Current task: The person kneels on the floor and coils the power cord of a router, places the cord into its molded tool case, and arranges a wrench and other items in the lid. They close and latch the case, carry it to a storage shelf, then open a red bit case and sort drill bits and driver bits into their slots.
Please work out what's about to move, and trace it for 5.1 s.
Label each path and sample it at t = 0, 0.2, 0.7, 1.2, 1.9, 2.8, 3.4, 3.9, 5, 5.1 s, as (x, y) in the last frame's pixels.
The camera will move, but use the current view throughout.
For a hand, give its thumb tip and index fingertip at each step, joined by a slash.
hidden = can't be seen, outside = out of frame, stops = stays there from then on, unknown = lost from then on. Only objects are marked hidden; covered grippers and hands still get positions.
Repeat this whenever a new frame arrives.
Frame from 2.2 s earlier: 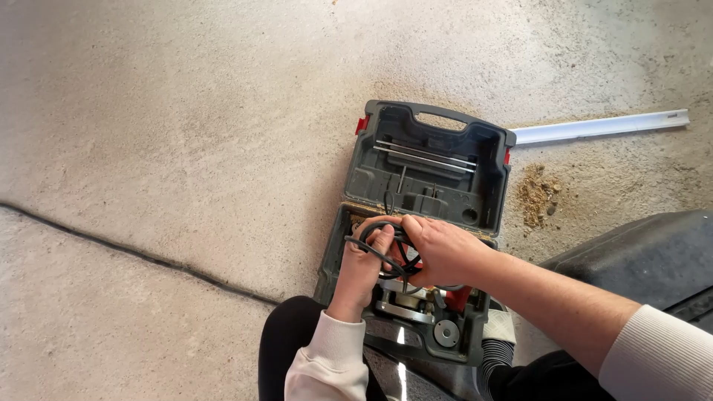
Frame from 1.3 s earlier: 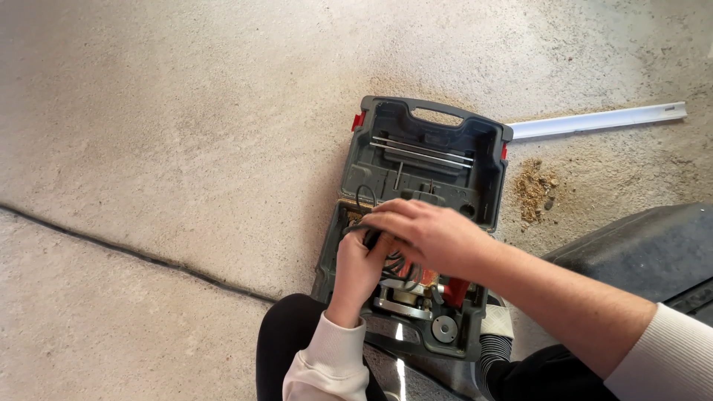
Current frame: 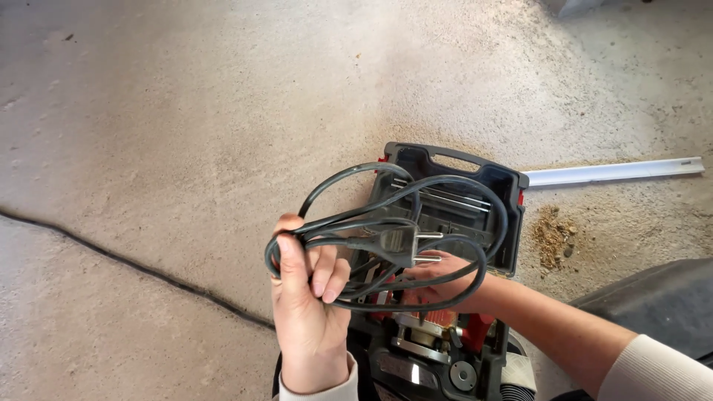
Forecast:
black router power cord: (384, 239) (337, 243) (282, 243) (363, 294) (412, 238) (464, 208) (499, 245) (476, 253) (451, 260) (441, 260)
left hand: (284, 242)/(299, 227) (221, 258)/(233, 242) (222, 258)/(230, 250) (332, 274)/(340, 267) (459, 280)/(431, 238) (466, 285)/(425, 228) (390, 246)/(393, 260) (435, 271)/(450, 259) (352, 248)/(366, 246) (355, 250)/(371, 245)
right hand: (414, 287)/(390, 286) (430, 300)/(446, 312) (474, 257)/(492, 261) (476, 234)/(507, 248) (440, 226)/(433, 235) (488, 209)/(472, 207) (516, 259)/(510, 241) (496, 257)/(487, 234) (458, 255)/(461, 223) (455, 247)/(453, 235)

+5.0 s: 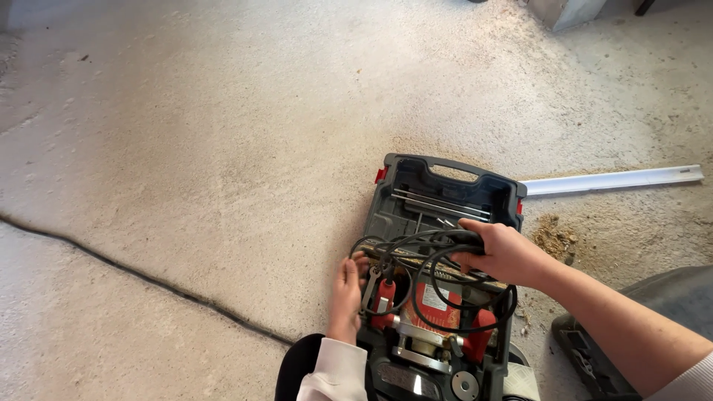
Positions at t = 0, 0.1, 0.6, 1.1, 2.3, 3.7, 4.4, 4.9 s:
black router power cord: (446, 267) (435, 267) (414, 289) (402, 301) (400, 236) (386, 248) (451, 252) (450, 339)
flat silver wrench: (370, 288) hidden hidden hidden hidden hidden (369, 272) (372, 279)
left hand: (349, 256)/(363, 254) (352, 259)/(368, 253) (368, 264)/(380, 249) (359, 261)/(371, 242) (373, 217)/(393, 217) (353, 223)/(373, 226) (369, 279)/(366, 276) (365, 290)/(365, 287)
right hand: (451, 262)/(454, 231) (448, 253)/(446, 243) (415, 280)/(420, 279) (400, 298)/(403, 303) (396, 235)/(400, 225) (371, 263)/(367, 248) (438, 279)/(435, 260) (446, 328)/(447, 322)

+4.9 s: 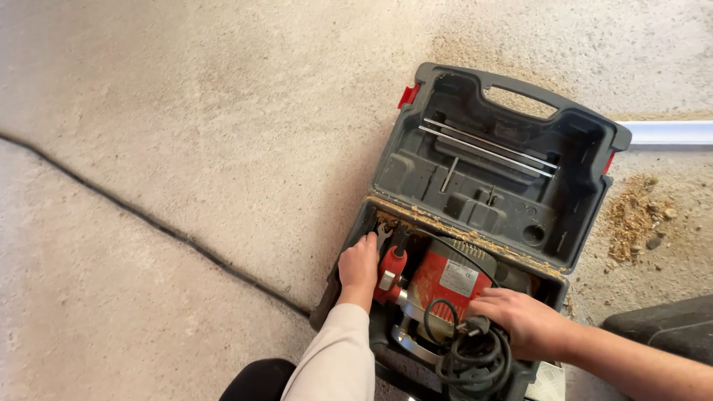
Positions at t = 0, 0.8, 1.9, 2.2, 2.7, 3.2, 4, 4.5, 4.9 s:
black router power cord: (474, 354) (457, 349) (466, 325) (463, 321) (463, 329) (468, 337) (461, 341) stops
flat silver wrench: (381, 237) (380, 235) (426, 170) stops
small metal wing screws: hidden hidden hidden hidden hidden (383, 225) (391, 225) (388, 225) (390, 200)
left hand: (371, 250)/(371, 246) (377, 246)/(370, 243) (426, 165)/(421, 167) (421, 168)/(419, 165) (423, 162)/(418, 164) (379, 237)/(380, 235) (398, 233)/(386, 223) (383, 229)/(382, 228) (383, 209)/(384, 203)
right hand: (471, 338)/(473, 329) (473, 343)/(464, 327) (483, 339)/(484, 317) (482, 340)/(477, 315) (476, 336)/(476, 318) (470, 341)/(471, 323) stops

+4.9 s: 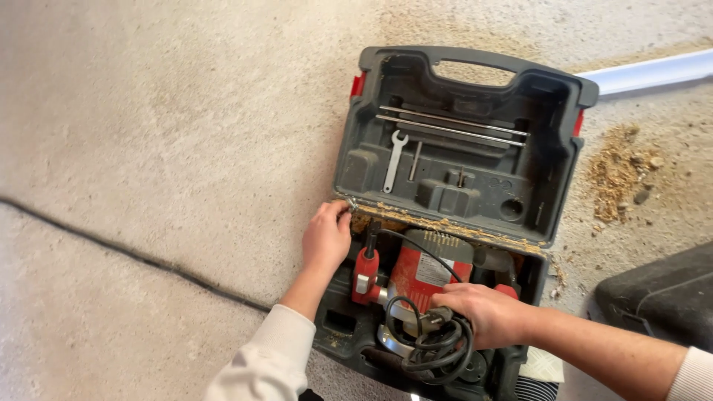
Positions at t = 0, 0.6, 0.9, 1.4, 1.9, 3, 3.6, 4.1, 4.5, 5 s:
black router power cord: (432, 343) (445, 355) (449, 350) (442, 299) (381, 226) (324, 254) (325, 250) (332, 246) (323, 249) (334, 253)
small metal wing screws: (351, 205) (405, 173) (403, 185) (397, 187) stops
left hand: (347, 215)/(348, 207) (397, 178)/(394, 174) (398, 183)/(394, 177) (373, 194)/(373, 192) (262, 255)/(273, 245) (314, 262)/(313, 247) (316, 247)/(318, 247) (333, 249)/(320, 254) (323, 266)/(304, 258) (322, 286)/(314, 268)
right hand: (440, 341)/(445, 327) (451, 344)/(451, 331) (458, 337)/(450, 328) (455, 322)/(439, 277) (400, 246)/(397, 221) (348, 250)/(349, 243) (381, 277)/(301, 253) (372, 257)/(313, 239) (333, 231)/(329, 225) (354, 224)/(363, 226)

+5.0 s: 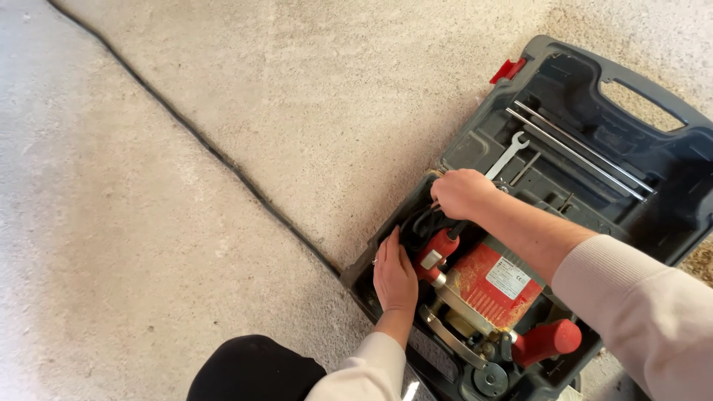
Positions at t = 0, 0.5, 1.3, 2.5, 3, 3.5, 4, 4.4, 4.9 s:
black router power cord: (426, 223) (426, 223) (438, 213) stops
small metal wing screws: (495, 189) (495, 189) (495, 189) hidden (502, 186) (497, 188) (531, 199) (413, 291) hidden
left hand: (400, 248)/(398, 228) (421, 246)/(411, 216) (434, 226)/(416, 240) (407, 209)/(419, 201) (407, 235)/(415, 224) (391, 249)/(403, 243) (416, 247)/(424, 249) (412, 227)/(423, 226) (395, 225)/(405, 223)
right hand: (443, 204)/(450, 209) (436, 204)/(438, 201) (464, 237)/(465, 192) (481, 198)/(472, 177) (506, 196)/(508, 178) (502, 197)/(503, 179) (522, 199)/(520, 189) (423, 301)/(423, 288) (396, 289)/(393, 283)

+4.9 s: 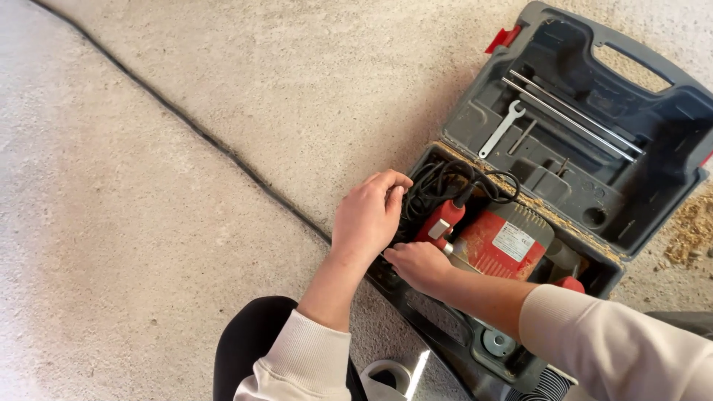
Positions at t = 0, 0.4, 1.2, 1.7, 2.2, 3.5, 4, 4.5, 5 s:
gray molded tool case with red latches: (529, 200) (529, 200) (529, 200) (516, 204) (515, 206) (534, 211) (536, 210) (539, 212) (544, 213)
left hand: (399, 191)/(409, 190) (398, 192)/(407, 191) (442, 202)/(448, 201) (445, 202)/(451, 204) (438, 200)/(443, 201) (460, 190)/(473, 186) (499, 164)/(503, 156) (512, 116)/(512, 105) (519, 115)/(515, 108)
right hand: (398, 264)/(395, 259) (399, 265)/(400, 268) (565, 197)/(567, 193) (675, 189)/(704, 170) (678, 176)/outside outside outside outside outside

